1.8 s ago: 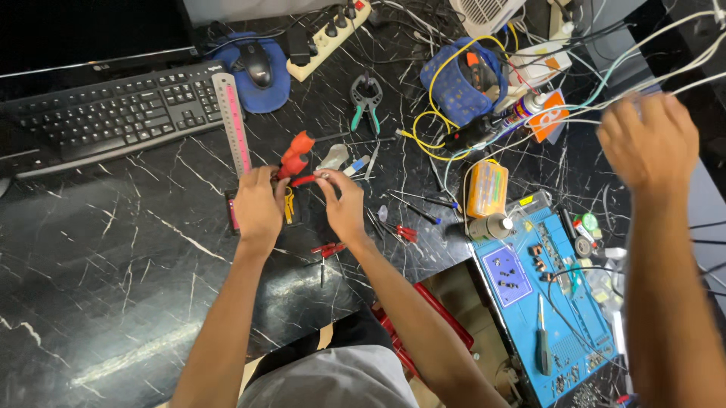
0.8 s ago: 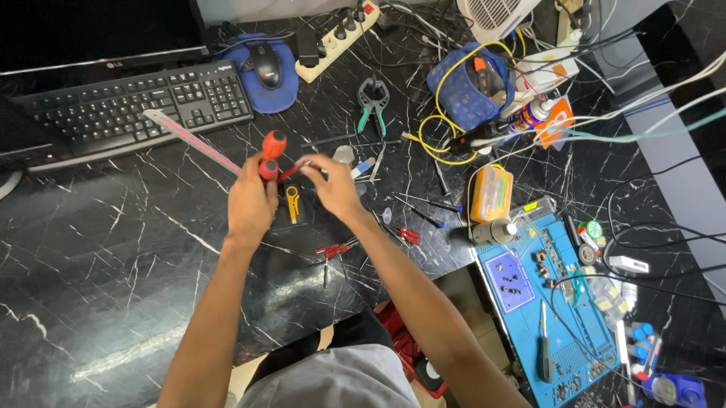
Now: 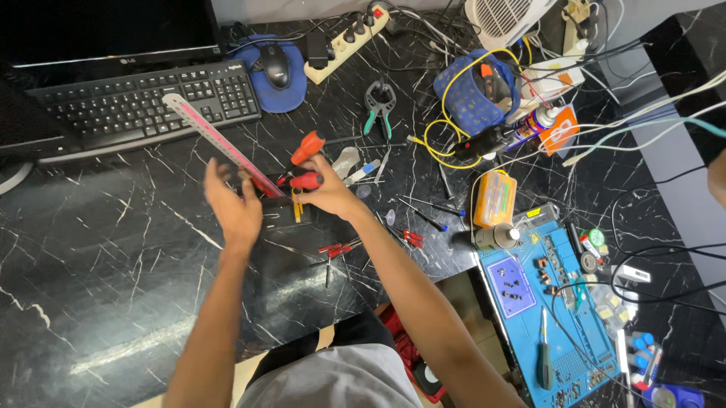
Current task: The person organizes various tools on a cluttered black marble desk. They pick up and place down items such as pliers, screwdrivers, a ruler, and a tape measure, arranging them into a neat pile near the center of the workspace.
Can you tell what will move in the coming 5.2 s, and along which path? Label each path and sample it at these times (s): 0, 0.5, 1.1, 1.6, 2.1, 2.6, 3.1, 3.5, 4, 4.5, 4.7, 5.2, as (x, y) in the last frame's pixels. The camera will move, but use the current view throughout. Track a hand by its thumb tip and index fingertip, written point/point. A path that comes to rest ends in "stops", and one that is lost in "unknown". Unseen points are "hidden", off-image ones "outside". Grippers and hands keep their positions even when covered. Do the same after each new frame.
steel ruler with pink stripe: (222, 145) (263, 135) (272, 130) (244, 134) (245, 130) (224, 128) stops
large orange-handled screwdriver: (307, 147) (312, 148) (302, 143) (306, 146) (311, 150) (311, 150) (311, 150) (311, 150) (311, 150) (315, 148) (303, 142) (282, 137)
large red-handled screwdriver: (304, 180) (310, 165) (308, 161) (307, 166) (308, 168) (307, 173) (307, 173) (307, 173) (307, 173) (316, 178) (300, 177) (281, 170)
small red-handled cutting pliers: hidden hidden hidden hidden hidden (302, 193) (302, 193) (302, 193) (299, 193) (303, 184) (305, 181) (309, 170)
left hand: (245, 184)/(215, 161) (262, 175)/(262, 160) (273, 164)/(266, 156) (262, 170)/(260, 166) (265, 169)/(261, 158) (285, 202)/(274, 195) (295, 198)/(285, 185) (297, 199)/(284, 188) (297, 198)/(278, 177) (308, 189)/(328, 171) (299, 187)/(321, 161) (284, 180)/(304, 142)
right hand: (294, 201)/(297, 157) (285, 163)/(297, 155) (291, 173)/(298, 143) (285, 184)/(300, 154) (286, 193)/(293, 177) (334, 204)/(348, 173) (348, 191)/(351, 167) (332, 187)/(324, 173) (304, 199)/(305, 191) (312, 199)/(309, 197) (304, 198)/(301, 185) (310, 172)/(310, 171)

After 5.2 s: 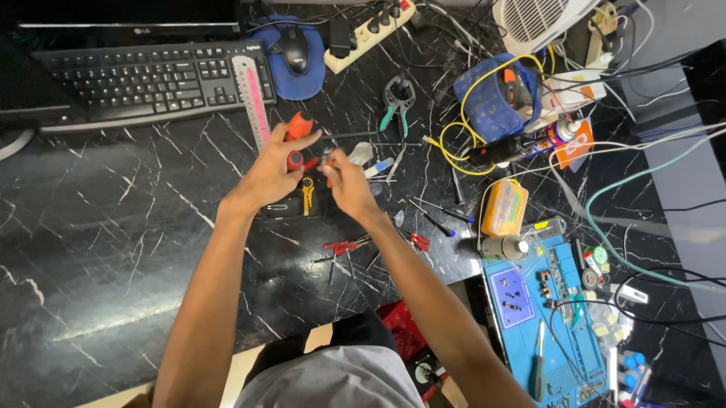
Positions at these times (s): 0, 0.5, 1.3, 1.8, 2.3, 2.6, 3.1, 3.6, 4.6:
large orange-handled screwdriver: (298, 127) (298, 129) (320, 137) stops
large red-handled screwdriver: (295, 161) (294, 163) (322, 163) stops
small red-handled cutting pliers: (324, 164) hidden hidden (297, 181) stops
flat curved metal pry plate: (361, 154) (361, 154) (361, 154) (356, 155) (351, 150) (344, 150) hidden hidden hidden
left hand: (298, 172)/(322, 135) (302, 172)/(319, 141) (323, 189)/(322, 146) (315, 224)/(314, 211) (317, 239)/(317, 228) (325, 235)/(327, 224) (318, 241)/(320, 231) (282, 218)/(282, 197) (286, 224)/(284, 210)
right hand: (324, 166)/(324, 164) (307, 166)/(303, 162) (350, 176)/(350, 163) (348, 164)/(371, 149) (345, 166)/(364, 143) (343, 161)/(358, 149) (353, 158)/(359, 161) (307, 208)/(308, 204) (372, 174)/(377, 169)

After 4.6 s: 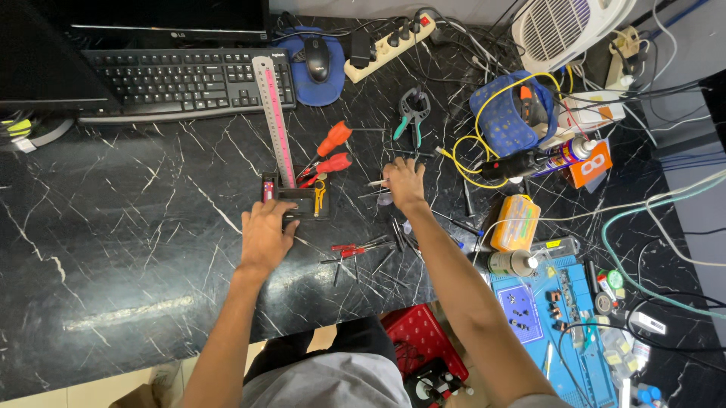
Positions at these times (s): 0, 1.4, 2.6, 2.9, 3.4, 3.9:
white and blue flat pry tool: (380, 182) (297, 213) (340, 191) (345, 202) (341, 204) (340, 183)
left hand: (295, 224)/(295, 210) (295, 219)/(295, 211) (310, 184)/(316, 179) (306, 186)/(316, 186) (302, 200)/(313, 201) (310, 189)/(317, 193)
right hand: (383, 182)/(388, 178) (309, 218)/(304, 202) (370, 190)/(368, 183) (380, 199)/(377, 195) (372, 200)/(371, 197) (368, 192)/(371, 185)

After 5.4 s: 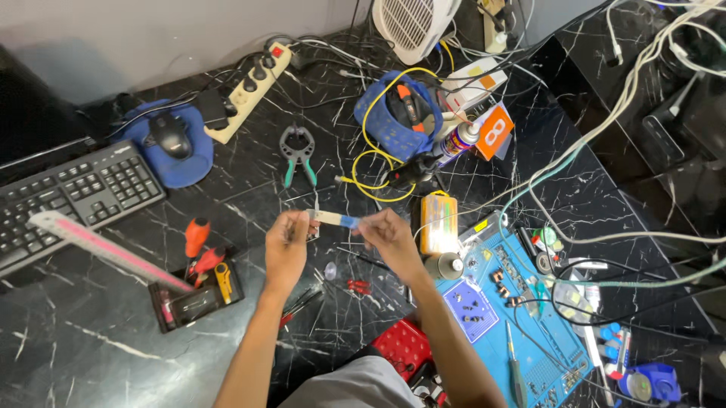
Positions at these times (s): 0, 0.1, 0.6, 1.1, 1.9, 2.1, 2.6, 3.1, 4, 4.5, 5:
white and blue flat pry tool: (335, 219) (341, 219) (312, 224) (232, 286) hidden hidden hidden hidden hidden hidden hidden
thin metal rod tool: (291, 243) (291, 243) (291, 243) (291, 243) (291, 243) (283, 247) (287, 240) (267, 275) hidden hidden hidden
slim metal spudger: (313, 214) (313, 214) (313, 214) (313, 214) (313, 214) (313, 214) (313, 214) (313, 214) (313, 214) (313, 214) (325, 198)
left hand: (303, 214)/(311, 219) (313, 206)/(321, 211) (291, 215)/(295, 214) (211, 321)/(193, 298) (197, 303)/(193, 292) (251, 281)/(252, 271) (290, 286)/(283, 268) (272, 301)/(270, 301) (245, 291)/(236, 315) (295, 277)/(283, 279) (299, 277)/(291, 277)
right hand: (359, 226)/(361, 222) (361, 234)/(365, 230) (328, 243)/(327, 228) (249, 284)/(245, 277) (282, 272)/(275, 264) (310, 242)/(297, 236) (307, 235)/(311, 236) (273, 285)/(264, 266) (306, 302)/(299, 295) (316, 262)/(312, 251) (325, 207)/(336, 204)

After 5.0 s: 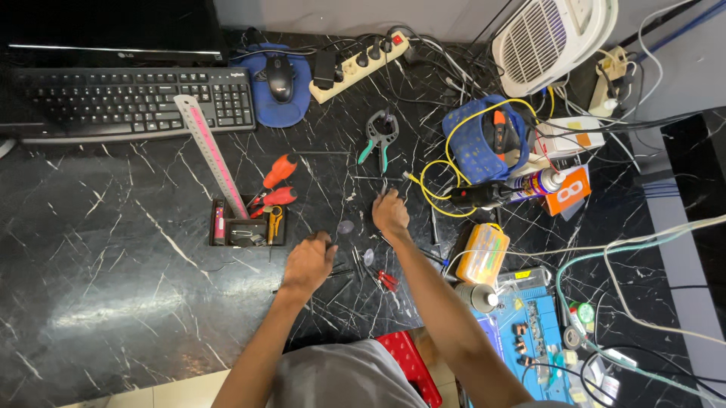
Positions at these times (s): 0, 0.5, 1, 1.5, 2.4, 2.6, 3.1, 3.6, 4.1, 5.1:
slim metal spudger: (383, 187) (365, 215) (330, 225) (287, 237) hidden hidden hidden hidden hidden hidden
left hand: (335, 248)/(328, 245) (349, 232)/(348, 229) (335, 233)/(342, 238) (287, 265)/(299, 276) (309, 255)/(316, 272) (319, 250)/(323, 261) (342, 253)/(343, 260) (334, 228)/(341, 218) (333, 228)/(334, 223) (323, 244)/(328, 237)
right hand: (379, 196)/(389, 198) (371, 212)/(365, 222) (324, 251)/(321, 255) (285, 251)/(295, 253) (322, 234)/(328, 235) (372, 228)/(379, 223) (414, 231)/(426, 229) (336, 245)/(331, 244) (355, 248)/(353, 247) (338, 165)/(333, 148)

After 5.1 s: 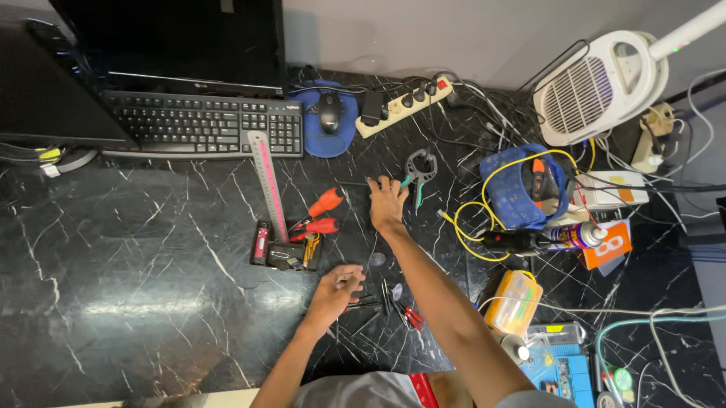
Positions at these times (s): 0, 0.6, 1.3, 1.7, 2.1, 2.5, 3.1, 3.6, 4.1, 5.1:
steel ruler with pink stripe: (269, 186) (269, 186) (269, 186) (269, 186) (269, 186) (269, 186) (269, 186) (281, 186) (285, 177) (287, 172)
long dark hex key: (354, 184) (337, 204) (311, 236) (295, 225) (298, 217) hidden hidden hidden hidden hidden
left hand: (357, 276)/(361, 269) (360, 261)/(362, 254) (303, 235)/(298, 239) (282, 233)/(284, 232) (268, 236)/(271, 230) (281, 235)/(267, 214) (284, 232)/(272, 207) (283, 212)/(283, 197) (275, 213)/(271, 189) (309, 235)/(301, 226)
right hand: (374, 197)/(371, 181) (401, 238)/(396, 234) (323, 241)/(324, 234) (320, 212)/(315, 208) (316, 202)/(317, 198) (313, 221)/(308, 211) (309, 218)/(307, 206) (313, 206)/(316, 198) (313, 207)/(311, 203) (322, 204)/(321, 184)

